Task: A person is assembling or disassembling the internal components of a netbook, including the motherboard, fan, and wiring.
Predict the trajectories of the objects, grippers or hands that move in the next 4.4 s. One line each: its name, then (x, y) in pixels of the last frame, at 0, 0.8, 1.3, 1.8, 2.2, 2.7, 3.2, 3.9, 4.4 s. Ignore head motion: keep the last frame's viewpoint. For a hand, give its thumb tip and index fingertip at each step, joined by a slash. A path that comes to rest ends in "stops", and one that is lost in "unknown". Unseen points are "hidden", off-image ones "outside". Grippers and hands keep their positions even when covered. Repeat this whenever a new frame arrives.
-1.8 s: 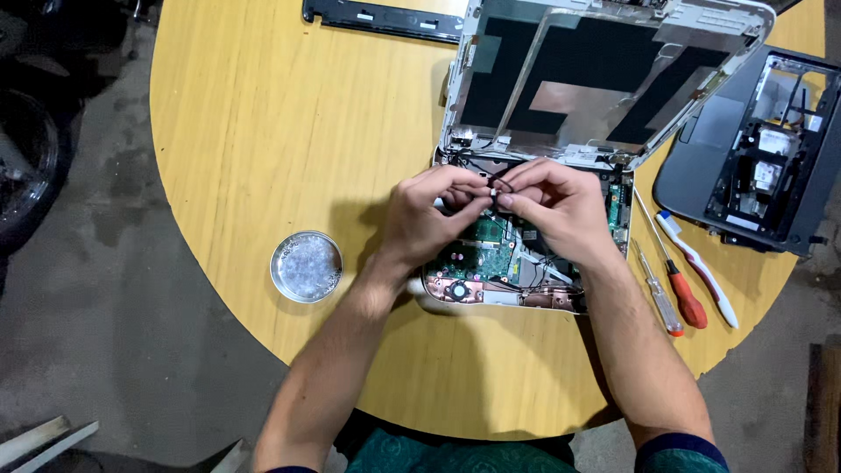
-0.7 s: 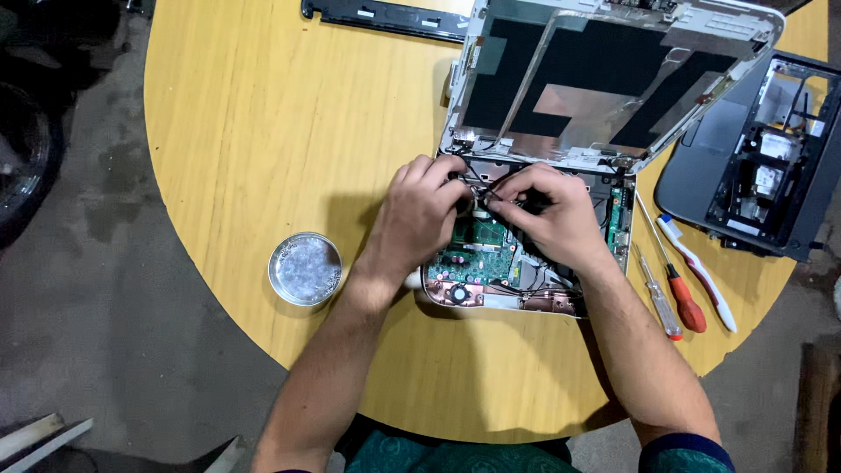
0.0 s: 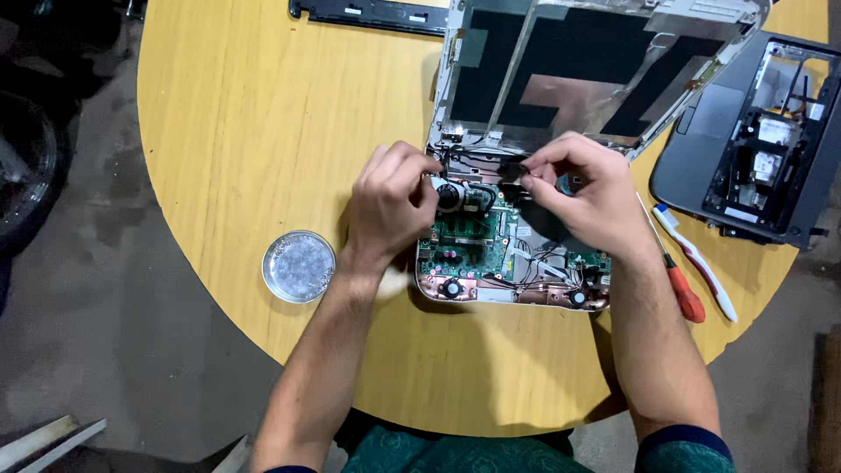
thin black cable with white connector: (476, 160) (485, 157) (482, 156) (472, 170) (468, 169) (463, 173) (461, 173) (469, 177) (468, 175)
left hand: (423, 179)/(440, 175) (471, 186)/(468, 179) (461, 180)/(452, 180) (466, 175)/(459, 174) (461, 169)/(459, 169) (437, 172)/(453, 176) (423, 169)/(444, 172) (459, 193)/(460, 186) (467, 186)/(463, 183)
right hand: (526, 180)/(526, 166) (513, 170)/(528, 169) (536, 141)/(550, 147) (490, 181)/(483, 181) (477, 184)/(472, 175) (476, 187)/(476, 183) (472, 197)/(472, 188) (481, 193)/(481, 189) (476, 195)/(472, 191)

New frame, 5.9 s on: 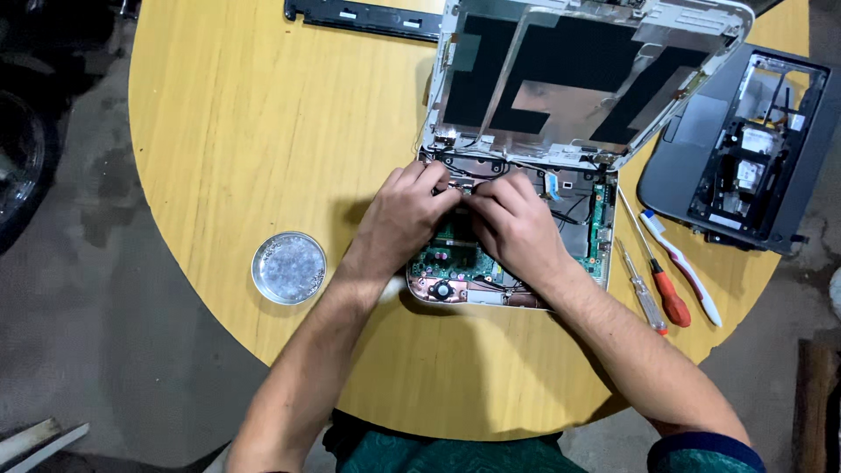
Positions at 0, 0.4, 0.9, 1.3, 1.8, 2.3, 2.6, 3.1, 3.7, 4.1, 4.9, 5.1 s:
left hand: (453, 192)/(445, 200) (454, 195)/(447, 198) (442, 195)/(439, 203) (442, 198)/(437, 205) (437, 201)/(447, 191) (440, 196)/(449, 190) (460, 202)/(459, 193) (463, 198)/(467, 195) (465, 199)/(466, 196) (438, 186)/(453, 179) (431, 197)/(445, 199) (427, 192)/(445, 199)
right hand: (471, 207)/(465, 200) (493, 206)/(480, 197) (531, 176)/(520, 161) (536, 173)/(535, 163) (515, 164)/(505, 163) (477, 193)/(475, 185) (472, 198)/(473, 182) (473, 199)/(477, 175) (485, 200)/(495, 185) (474, 202)/(479, 196) (464, 202)/(466, 202) (467, 199)/(466, 195)

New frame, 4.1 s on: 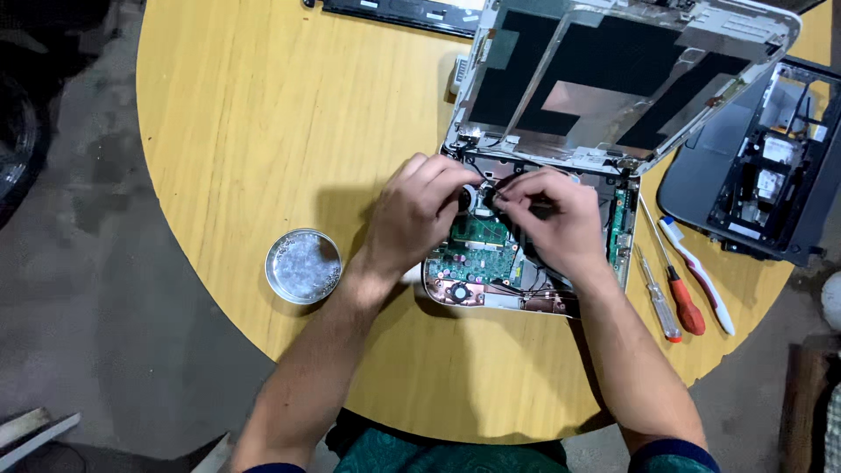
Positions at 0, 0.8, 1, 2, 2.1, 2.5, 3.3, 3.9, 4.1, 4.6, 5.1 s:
thin black cable with white connector: (489, 187) (475, 189) (474, 189) (471, 190) (472, 191) (470, 188) (471, 189) (472, 191) (471, 190) (473, 187) (463, 185)
left hand: (462, 185)/(478, 179) (453, 196)/(467, 199) (449, 191)/(466, 199) (451, 191)/(453, 206) (451, 192)/(454, 207) (448, 188)/(454, 202) (450, 183)/(453, 202) (449, 185)/(455, 200) (450, 184)/(457, 201) (451, 189)/(458, 200) (440, 188)/(447, 186)
right hand: (497, 203)/(504, 197) (485, 203)/(488, 202) (489, 200)/(488, 196) (488, 207)/(491, 201) (487, 207)/(492, 202) (487, 210)/(489, 200) (488, 203)/(489, 197) (491, 204)/(489, 198) (490, 208)/(494, 194) (495, 202)/(502, 192) (489, 215)/(475, 208)

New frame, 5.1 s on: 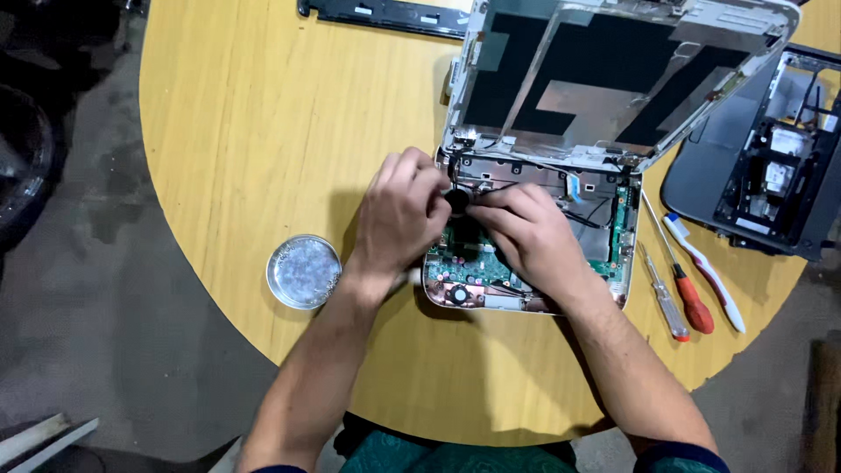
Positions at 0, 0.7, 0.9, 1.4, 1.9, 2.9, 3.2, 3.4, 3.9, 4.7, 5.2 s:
thin black cable with white connector: (457, 189) (470, 184) (468, 183) (470, 181) (461, 172) (461, 182) (460, 182) (461, 182) (466, 171) (462, 164) (453, 163)
left hand: (435, 193)/(442, 191) (443, 177)/(458, 151) (438, 177)/(459, 171) (435, 188)/(460, 166) (437, 189)/(458, 167) (441, 204)/(450, 185) (440, 208)/(450, 181) (444, 209)/(453, 173) (442, 208)/(459, 170) (441, 211)/(456, 177) (446, 212)/(455, 179)
right hand: (484, 218)/(470, 212) (491, 211)/(485, 204) (484, 216)/(478, 213) (482, 225)/(477, 217) (466, 204)/(459, 172) (455, 140)/(455, 133) (453, 135)/(452, 130) (457, 137)/(456, 134) (477, 175)/(471, 166) (472, 177)/(457, 161) (460, 172)/(459, 145)

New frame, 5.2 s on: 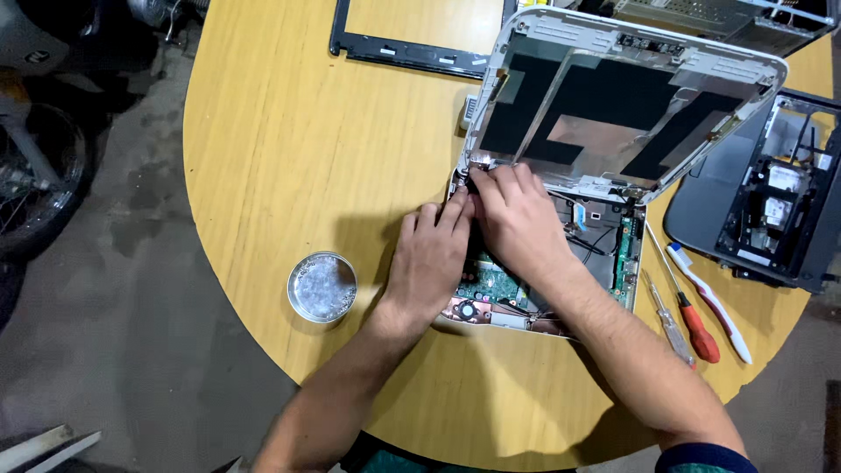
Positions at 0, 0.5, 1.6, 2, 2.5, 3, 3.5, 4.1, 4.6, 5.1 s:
open white netbook chassis: (553, 200) (553, 200) (553, 200) (553, 200) (553, 200) (520, 206) (522, 210) (534, 217) (542, 217) (544, 214)
thin black cable with white connector: (469, 188) (468, 188) (469, 190) (480, 194) (479, 212) stops
left hand: (460, 234)/(470, 203) (470, 260)/(468, 203) (462, 236)/(472, 202) (455, 232)/(473, 201) (447, 222)/(469, 193) (426, 235)/(450, 211) (436, 215)/(442, 198) (457, 223)/(463, 207) (440, 215)/(444, 209) (462, 251)/(463, 240)
right hand: (474, 197)/(474, 172) (476, 196)/(472, 175) (483, 200)/(474, 179) (504, 206)/(496, 187) (687, 316)/(687, 311) (600, 354)/(623, 313) (604, 364)/(602, 345) (605, 360)/(620, 357) (616, 351)/(627, 358) (627, 345)/(635, 354)

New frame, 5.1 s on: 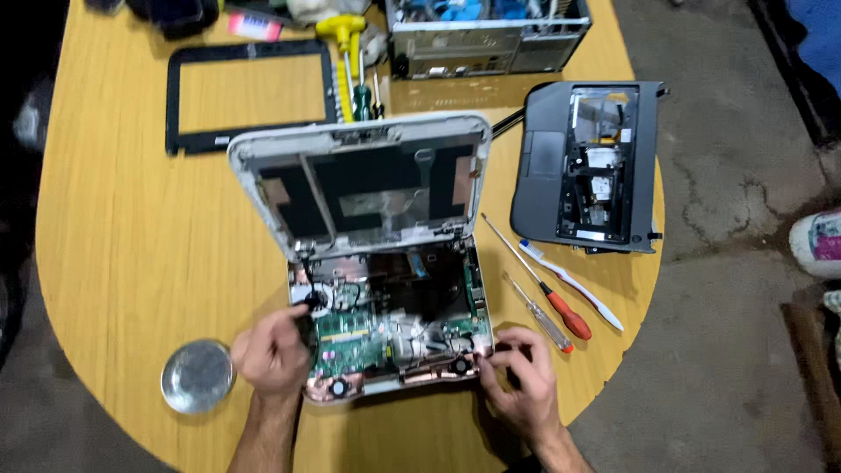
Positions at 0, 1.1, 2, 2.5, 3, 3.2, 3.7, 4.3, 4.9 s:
thin black cable with white connector: (313, 280) (313, 280) (313, 280) (313, 280) (313, 280) (313, 280) (313, 280) (301, 293) (291, 281)
left hand: (285, 326)/(297, 312) (477, 455)/(492, 399) (296, 312)/(305, 314) (311, 287)/(314, 281) (310, 297)/(314, 291) (306, 295)/(309, 278) (296, 294)/(291, 266) (274, 287)/(293, 274) (274, 288)/(292, 271)
right hand: (483, 363)/(494, 368) (492, 442)/(495, 387) (458, 355)/(461, 338) (460, 355)/(461, 347) (457, 354)/(462, 344) (462, 353)/(466, 346) (461, 353)/(463, 348) (326, 332)/(303, 323) (302, 309)/(291, 283)

